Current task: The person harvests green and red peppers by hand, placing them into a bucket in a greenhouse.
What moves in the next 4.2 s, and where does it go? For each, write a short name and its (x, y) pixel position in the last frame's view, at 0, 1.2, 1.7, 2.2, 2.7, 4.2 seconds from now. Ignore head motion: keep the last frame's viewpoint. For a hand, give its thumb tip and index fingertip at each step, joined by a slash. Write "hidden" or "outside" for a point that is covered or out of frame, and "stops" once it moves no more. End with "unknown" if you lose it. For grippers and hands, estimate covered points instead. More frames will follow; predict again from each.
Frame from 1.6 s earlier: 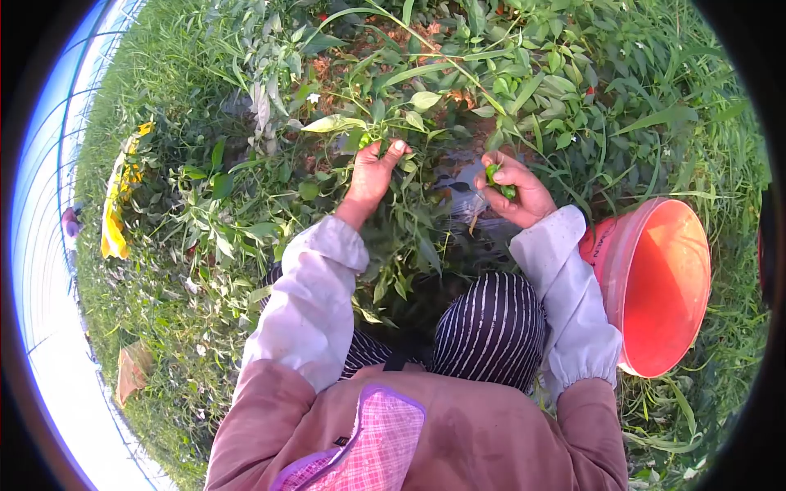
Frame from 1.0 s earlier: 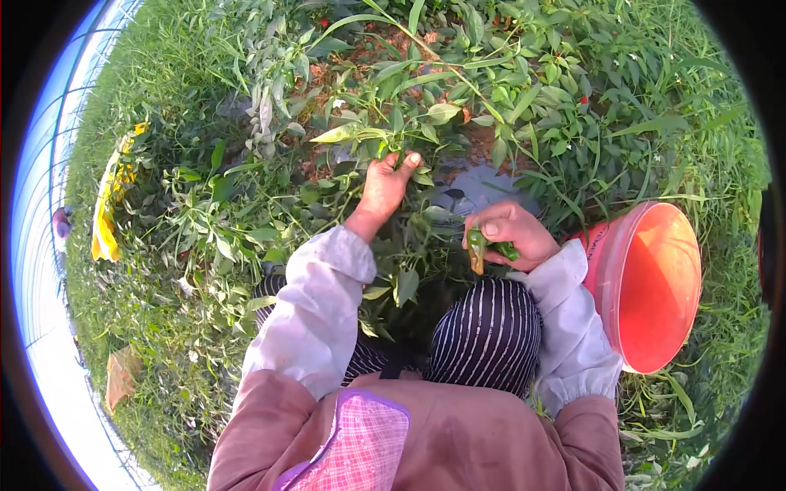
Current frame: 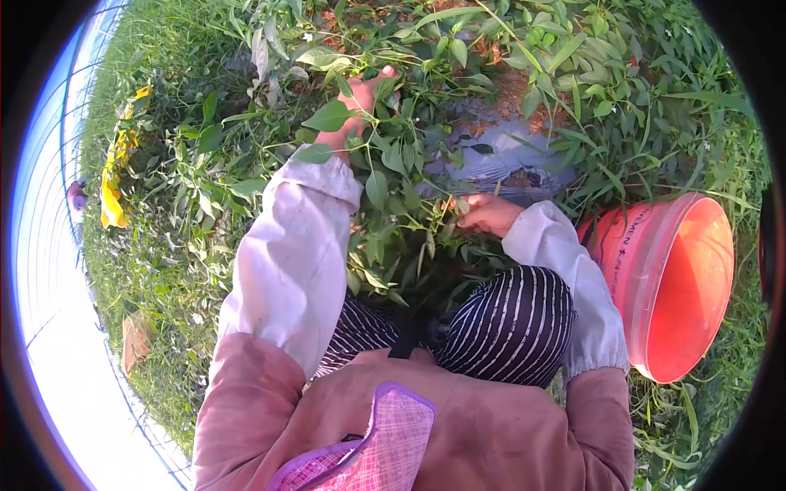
handful of green peppers: hidden hidden hidden (389, 263) (354, 167) (457, 142)
leafy pepper plant: (371, 104) (359, 115) (365, 115) (390, 95) (399, 91) (366, 115)
left hand: (399, 65)/(395, 80) (364, 102)/(368, 91) (372, 98)/(389, 104) (411, 114)/(407, 102) (379, 136)/(393, 117) (364, 101)/(386, 98)
right hand: (461, 223)/(445, 209) (446, 157)/(438, 154) (412, 147)/(420, 128) (403, 291)/(389, 284) (364, 180)/(382, 171) (444, 119)/(443, 117)

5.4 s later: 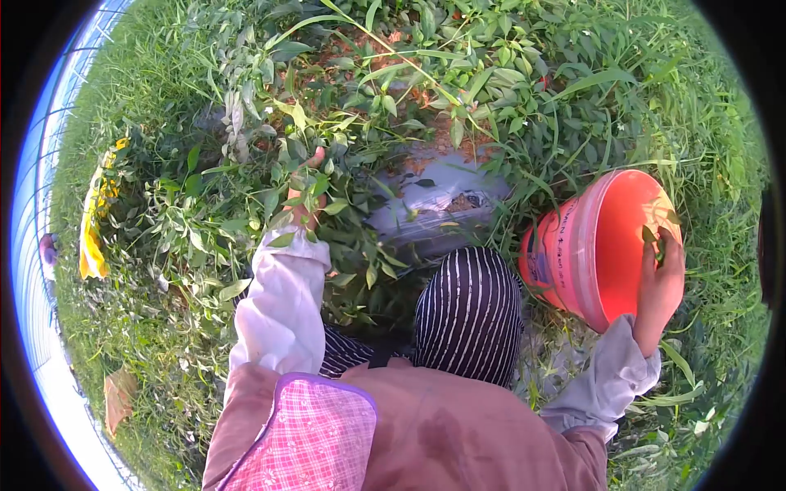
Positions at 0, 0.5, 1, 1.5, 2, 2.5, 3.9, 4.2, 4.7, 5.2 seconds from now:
orange plastic bucket: (599, 252) (625, 249) (674, 253) (673, 220) (673, 221) (673, 221) (677, 228) (675, 231) (671, 229) (666, 232)
leafy pepper plant: hidden hidden hidden hidden (316, 179) (315, 173) (297, 171) (288, 180) (305, 120) hidden
right hand: (653, 247)/(666, 230) (629, 317)/(580, 309) (685, 321)/(676, 300) (691, 237)/(670, 227) (401, 123)/(399, 123) (398, 139)/(402, 131) (650, 238)/(651, 239) (648, 237)/(645, 238) (644, 241)/(643, 245) (648, 244)/(648, 250)

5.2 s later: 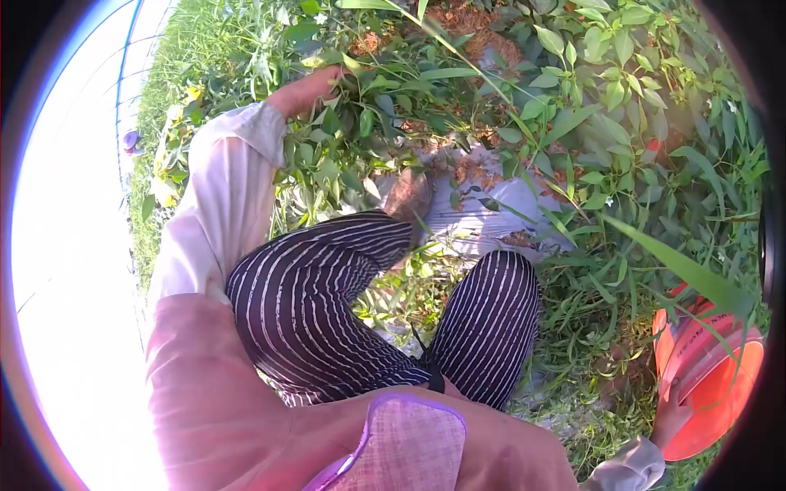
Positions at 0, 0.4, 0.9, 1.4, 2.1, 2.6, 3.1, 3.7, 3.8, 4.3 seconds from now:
orange plastic bucket: (706, 371) (709, 368) (711, 344) (720, 333) stops
handful of green peppers: hidden hidden hidden hidden hidden hidden (398, 210) (634, 179) hidden hidden
leafy pepper plant: (350, 92) (354, 79) (354, 71) (339, 81) (338, 93) (331, 92) (344, 90) (290, 35) hidden hidden
left hand: (350, 100)/(362, 88) (351, 64)/(360, 62) (371, 61)/(387, 51) (358, 54)/(379, 45) (353, 51)/(378, 48) (349, 58)/(374, 56) (352, 101)/(363, 88) (309, 112)/(342, 97) outside outside
right hand: (680, 380)/(677, 383) (681, 384)/(679, 385) (688, 344)/(702, 338) (370, 150)/(390, 148) (407, 156)/(406, 146) (379, 177)/(382, 163) (388, 217)/(403, 201) (614, 163)/(610, 174) unknown

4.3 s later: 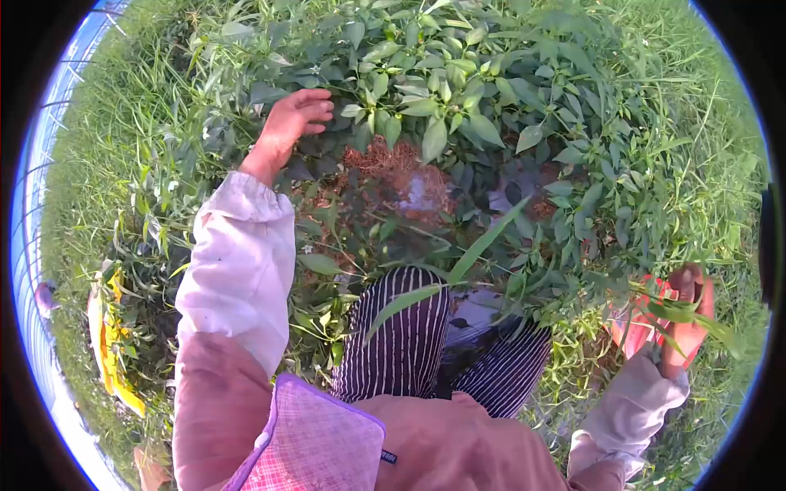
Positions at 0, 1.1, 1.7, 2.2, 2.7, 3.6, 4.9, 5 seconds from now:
leafy pepper plant: hidden (229, 257) (249, 275) (241, 277) (260, 288) (220, 292) (255, 279) (257, 280)
left hand: (325, 106)/(328, 96) (267, 275)/(252, 251) (294, 292)/(278, 262) (306, 299)/(282, 264) (308, 300)/(307, 293) (258, 324)/(255, 304) (320, 282)/(313, 257) (326, 283)/(320, 260)
right hand: (683, 278)/(686, 265) (298, 187)/(298, 181) (283, 143)/(272, 144) (297, 278)/(292, 255) (270, 214)/(266, 212) (275, 236)/(274, 233) (266, 232)/(262, 228) (268, 223)/(261, 219)

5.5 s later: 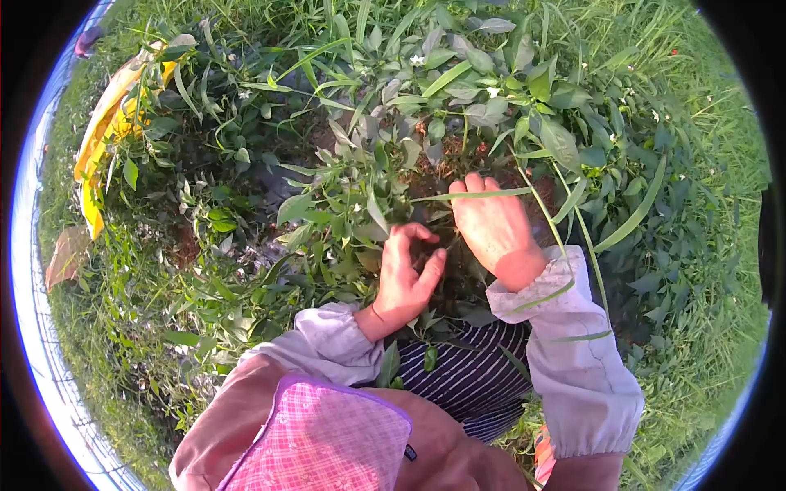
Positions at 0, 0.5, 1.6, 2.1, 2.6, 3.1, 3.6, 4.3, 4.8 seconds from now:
handful of green peppers: (473, 237) (477, 265) hidden hidden hidden hidden hidden hidden hidden
handful of green peppers: hidden hidden hidden hidden hidden hidden hidden (596, 147) (532, 193)
leafy pepper plant: (368, 215) (392, 217) (463, 122) (402, 167) (391, 226) (436, 252) (471, 276) (464, 282) (449, 270)
left hand: (443, 255)/(432, 229) (459, 259)/(465, 237) (479, 141)/(480, 140) (461, 194)/(467, 177) (416, 220)/(428, 206) (457, 204)/(475, 200) (452, 210)/(487, 190) (442, 222)/(469, 208) (450, 210)/(462, 209)
right hand: (469, 209)/(469, 199) (477, 243)/(490, 245) (623, 472)/(624, 474) (643, 290)/(640, 277) (513, 180)/(506, 163) (489, 310)/(493, 258) (638, 321)/(649, 295) (618, 138)/(602, 136) (519, 187)/(524, 183)

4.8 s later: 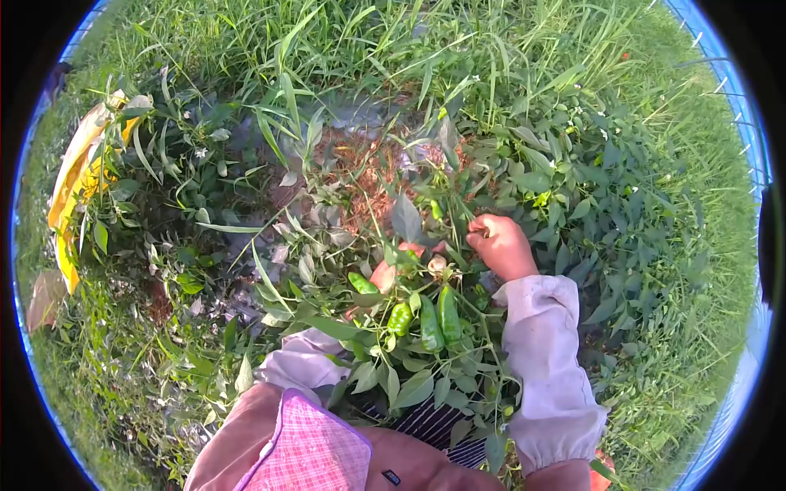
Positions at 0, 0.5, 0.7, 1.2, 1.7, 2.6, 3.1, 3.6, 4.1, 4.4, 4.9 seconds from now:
handful of green peppers: (484, 232) (562, 296) (575, 352) (583, 471) (464, 346) (485, 356) (468, 384) (487, 290) (467, 331) (516, 355) (608, 326)
leafy pepper plant: (411, 313) (444, 319) (440, 319) (433, 313) (420, 316) (431, 329) (445, 327) (437, 316) (428, 320) (436, 319) (381, 182)
left hand: (407, 255)/(419, 252) (400, 268)/(430, 249) (386, 264)/(424, 248) (410, 265)/(426, 251) (431, 270)/(439, 268) (415, 276)/(446, 252) (412, 254)/(442, 252) (452, 285)/(456, 268) (442, 275)/(443, 260) (417, 257)/(436, 248) (355, 201)/(370, 199)
right hand: (471, 228)/(475, 223) (505, 309)/(515, 290) (477, 349)/(512, 294) (556, 462)/(593, 464) (456, 351)/(463, 335) (459, 380)/(461, 329) (461, 389)/(475, 371) (492, 299)/(497, 285) (472, 348)/(470, 326) (508, 348)/(520, 329) (637, 301)/(627, 287)

